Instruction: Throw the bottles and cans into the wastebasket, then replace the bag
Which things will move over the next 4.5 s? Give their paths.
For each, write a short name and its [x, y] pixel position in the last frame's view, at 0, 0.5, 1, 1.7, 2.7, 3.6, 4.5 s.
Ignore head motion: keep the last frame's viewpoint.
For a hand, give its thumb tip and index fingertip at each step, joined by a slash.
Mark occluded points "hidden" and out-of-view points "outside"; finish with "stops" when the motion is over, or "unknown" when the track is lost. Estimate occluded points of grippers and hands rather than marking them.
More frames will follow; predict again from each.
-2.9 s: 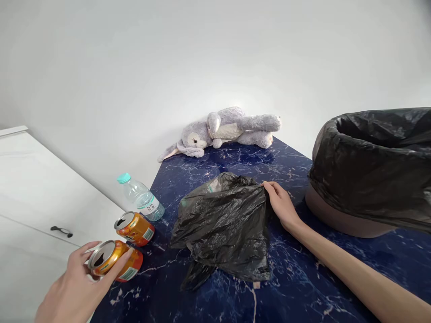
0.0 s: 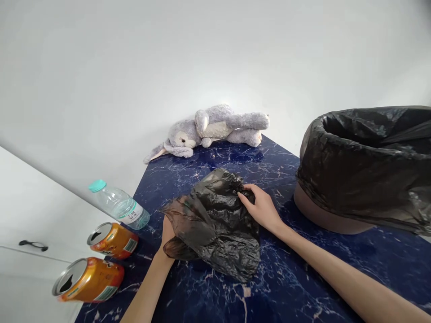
loose black plastic bag: [217, 223] [227, 219] [221, 229] [215, 235] [217, 231] [236, 265] [234, 248]
clear bottle with teal cap: hidden [159, 237] [122, 229] [128, 221] stops
right hand: [240, 192]/[242, 187] [266, 174]/[266, 176] [265, 175]/[266, 177] [239, 208]/[234, 201] [225, 258]/[236, 253] [229, 224]/[218, 218] [237, 208]/[237, 192]

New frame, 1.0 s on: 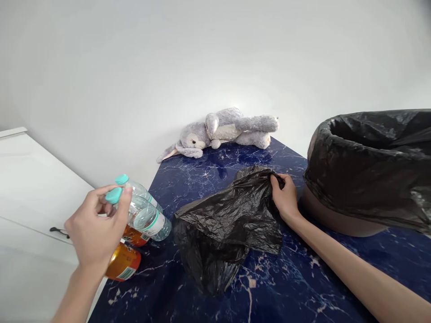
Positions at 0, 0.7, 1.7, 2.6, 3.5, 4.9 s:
loose black plastic bag: [228, 224] [223, 227] [224, 224] [242, 254] [240, 242] [216, 219]
left hand: [127, 190]/[118, 189] [137, 190]/[125, 187] [133, 201]/[120, 197] [235, 264]/[237, 230] [220, 243]/[221, 216] [180, 229]/[180, 242]
right hand: [272, 175]/[273, 177] [246, 203]/[242, 197] [231, 248]/[242, 245] [237, 216]/[226, 211] [244, 205]/[244, 191] [246, 209]/[242, 203]

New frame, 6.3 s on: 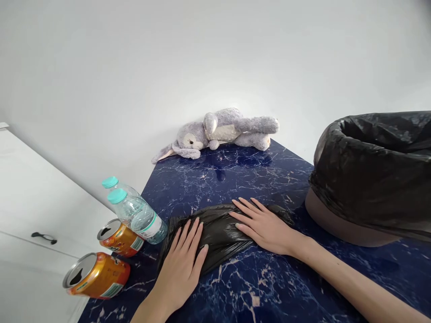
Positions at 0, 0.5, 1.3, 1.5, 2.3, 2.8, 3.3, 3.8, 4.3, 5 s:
loose black plastic bag: [219, 233] [216, 236] [244, 275] [280, 269] hidden [274, 268] hidden hidden [173, 256] [198, 206]
left hand: [205, 250]/[204, 222] [171, 279]/[188, 253] unknown
right hand: [238, 228]/[228, 213] [239, 228]/[229, 212] [240, 239]/[219, 246] [260, 229]/[242, 234] [250, 260]/[234, 230] [251, 224]/[245, 205] [242, 239]/[232, 214] [252, 234]/[256, 244] [244, 233]/[237, 214] [235, 220]/[233, 202]

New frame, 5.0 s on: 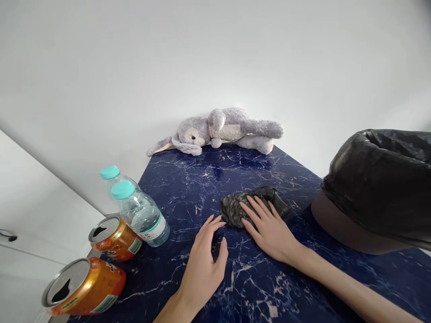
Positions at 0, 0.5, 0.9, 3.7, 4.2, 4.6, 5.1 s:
loose black plastic bag: [253, 205] [264, 182] [287, 178] stops
left hand: [225, 239]/[228, 224] [221, 241]/[224, 229] [218, 241]/[223, 235] [207, 226]/[208, 229] [210, 225]/[211, 230] stops
right hand: [244, 222]/[240, 204] [257, 190]/[257, 180] [253, 192]/[258, 185] unknown

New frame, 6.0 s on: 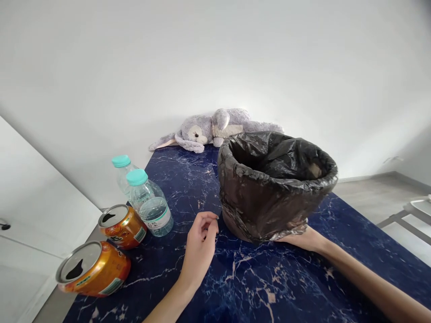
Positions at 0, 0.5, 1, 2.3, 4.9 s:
clear bottle with teal cap: [151, 205] [151, 205] [151, 205] [151, 205] [150, 177]
wastebasket with black liner: [272, 186] [247, 181] [247, 182] [247, 181] hidden
left hand: [218, 217]/[218, 220] [211, 212]/[206, 201] [217, 218]/[204, 201] [222, 221]/[207, 201] unknown
right hand: [269, 238]/[263, 229] [251, 228]/[250, 216] [251, 228]/[248, 206] [251, 227]/[248, 208] [168, 202]/[148, 182]

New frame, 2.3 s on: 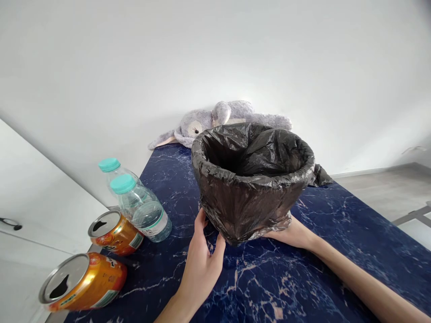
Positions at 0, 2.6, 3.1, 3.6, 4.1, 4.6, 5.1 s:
clear bottle with teal cap: [143, 210] [138, 183] [200, 58] [296, 69] [227, 169] stops
wastebasket with black liner: [251, 182] hidden hidden [234, 195] [232, 196] [262, 164] [259, 174]
right hand: [255, 234]/[252, 210] [157, 215]/[131, 193] unknown

